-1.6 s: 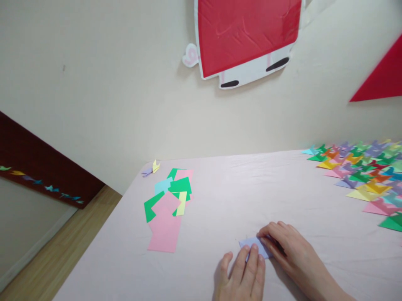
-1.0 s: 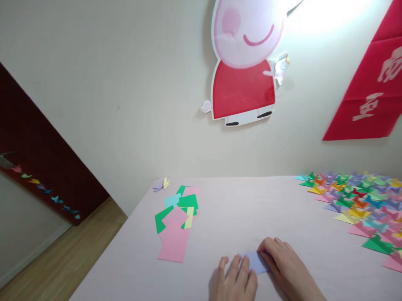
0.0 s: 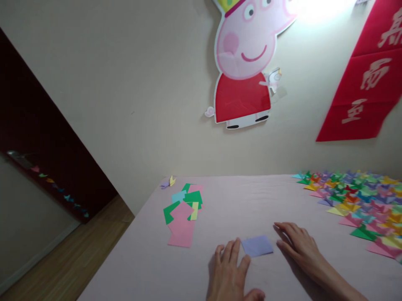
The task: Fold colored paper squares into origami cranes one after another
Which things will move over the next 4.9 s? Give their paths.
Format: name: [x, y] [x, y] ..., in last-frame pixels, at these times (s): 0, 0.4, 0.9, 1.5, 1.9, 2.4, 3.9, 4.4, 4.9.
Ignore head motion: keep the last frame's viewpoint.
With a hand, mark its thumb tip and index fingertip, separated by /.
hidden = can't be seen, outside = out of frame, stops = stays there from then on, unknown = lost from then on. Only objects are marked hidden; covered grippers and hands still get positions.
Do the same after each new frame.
lavender origami paper square: [257, 246] [256, 252] [263, 253] [266, 251] [258, 241] stops
left hand: [266, 298]/[249, 257] [253, 260]/[246, 228] [262, 269]/[259, 239] [273, 281]/[263, 249] [266, 272]/[249, 233] [271, 277]/[257, 244] [271, 274]/[257, 244] [268, 277]/[254, 246] [266, 277]/[250, 248]
right hand: [279, 239]/[274, 227] [269, 257]/[254, 245] [266, 246]/[267, 253] [272, 247]/[266, 248] [264, 242]/[265, 252] [259, 231]/[262, 237] [259, 230]/[261, 237] [256, 236]/[257, 233] [269, 245]/[260, 229]

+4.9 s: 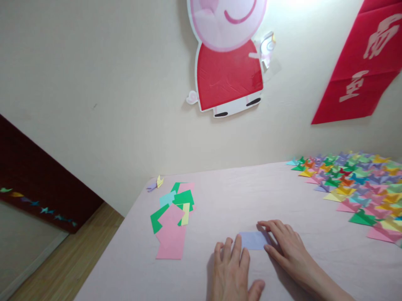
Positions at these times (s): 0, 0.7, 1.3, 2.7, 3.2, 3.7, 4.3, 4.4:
lavender origami paper square: [254, 241] [252, 241] [251, 232] [248, 235] [247, 245] [250, 235] [254, 235] [254, 235]
left hand: [266, 282]/[248, 250] [241, 250]/[233, 222] [247, 228]/[243, 231] [248, 228]/[242, 211] [255, 238]/[249, 216] [255, 233]/[255, 233] [250, 230]/[252, 233] [249, 230]/[252, 232]
right hand: [268, 244]/[258, 228] [256, 245]/[248, 235] [268, 224]/[267, 231] [261, 236]/[255, 233] [257, 244]/[256, 250] [261, 235]/[258, 237] [260, 231]/[259, 233] [261, 230]/[261, 232]

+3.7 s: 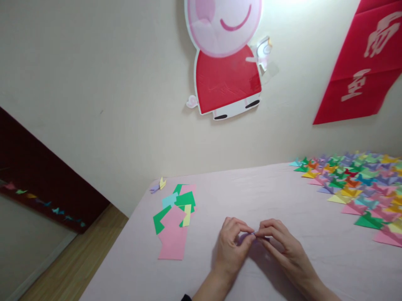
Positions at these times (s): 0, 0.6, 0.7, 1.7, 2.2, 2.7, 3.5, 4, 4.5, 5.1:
lavender origami paper square: [249, 237] [254, 237] [254, 237] [254, 237] [253, 239] [254, 230] [258, 233] [257, 233] [256, 237] [251, 234]
left hand: [255, 235]/[255, 235] [250, 232]/[252, 235] [249, 232]/[252, 234] [249, 232]/[251, 236] [247, 234]/[249, 237] [246, 230]/[246, 234] [246, 235]/[251, 239] [253, 239]/[255, 245] [251, 235]/[251, 242] [257, 237]/[253, 239]
right hand: [261, 237]/[258, 240] [260, 233]/[259, 235] [260, 232]/[261, 234] [259, 234]/[266, 245] [259, 235]/[258, 235] [265, 231]/[267, 238] [262, 238]/[254, 233] [259, 237]/[263, 241] [258, 235]/[259, 238] [258, 233]/[259, 240]

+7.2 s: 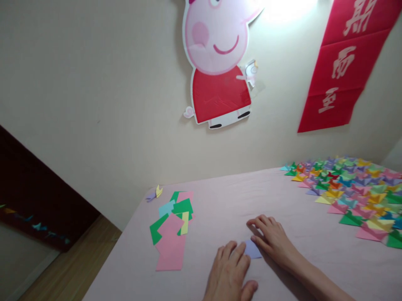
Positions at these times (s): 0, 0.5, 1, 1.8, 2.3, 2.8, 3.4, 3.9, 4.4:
left hand: [259, 287]/[251, 261] [256, 285]/[250, 249] [255, 286]/[251, 261] [260, 287]/[254, 255] [260, 287]/[253, 254] [261, 283]/[254, 253] [261, 290]/[251, 262] [250, 266]/[253, 240] [245, 265]/[248, 256]
right hand: [255, 234]/[247, 227] [267, 257]/[253, 247] [255, 246]/[258, 254] [256, 244]/[256, 248] [255, 243]/[256, 248] [258, 249]/[252, 242] [267, 245]/[255, 237] [256, 254]/[252, 253] [252, 248]/[249, 255]

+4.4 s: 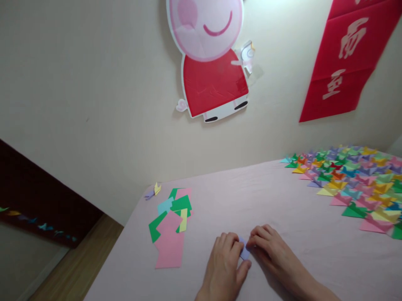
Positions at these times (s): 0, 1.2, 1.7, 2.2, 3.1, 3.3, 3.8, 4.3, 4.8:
left hand: [244, 262]/[247, 253] [234, 248]/[239, 251] [233, 249]/[239, 247] [232, 247]/[238, 245] [234, 250]/[238, 244] [233, 250]/[239, 245] [238, 252]/[241, 248] [231, 259]/[239, 246] [237, 256]/[238, 239]
right hand: [251, 245]/[247, 252] [248, 244]/[249, 252] [248, 244]/[249, 251] [253, 244]/[249, 250] [249, 247]/[247, 249] [256, 247]/[248, 249] [245, 246]/[246, 248] [254, 246]/[245, 248] [252, 243]/[246, 243]

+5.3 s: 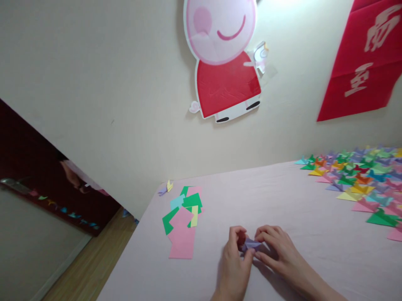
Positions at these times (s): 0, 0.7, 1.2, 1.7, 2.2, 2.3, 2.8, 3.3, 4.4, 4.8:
lavender origami paper square: [250, 246] [268, 256] [267, 254] [266, 254] [265, 254] [265, 252] [265, 252] [266, 252] [260, 248] [261, 255]
left hand: [246, 252]/[246, 235] [252, 274]/[263, 257] [265, 277]/[269, 268] [263, 272]/[270, 269] [263, 274]/[273, 263] [265, 274]/[272, 263] [266, 273]/[272, 260] [267, 276]/[273, 260] [279, 269]/[269, 249] [255, 261]/[265, 251]
right hand: [255, 251]/[255, 248] [280, 253]/[273, 260] [272, 252]/[277, 261] [270, 250]/[273, 256] [270, 249]/[272, 256] [272, 249]/[273, 254] [273, 250]/[274, 256] [277, 251]/[272, 248] [279, 243]/[277, 246] [269, 250]/[267, 258]

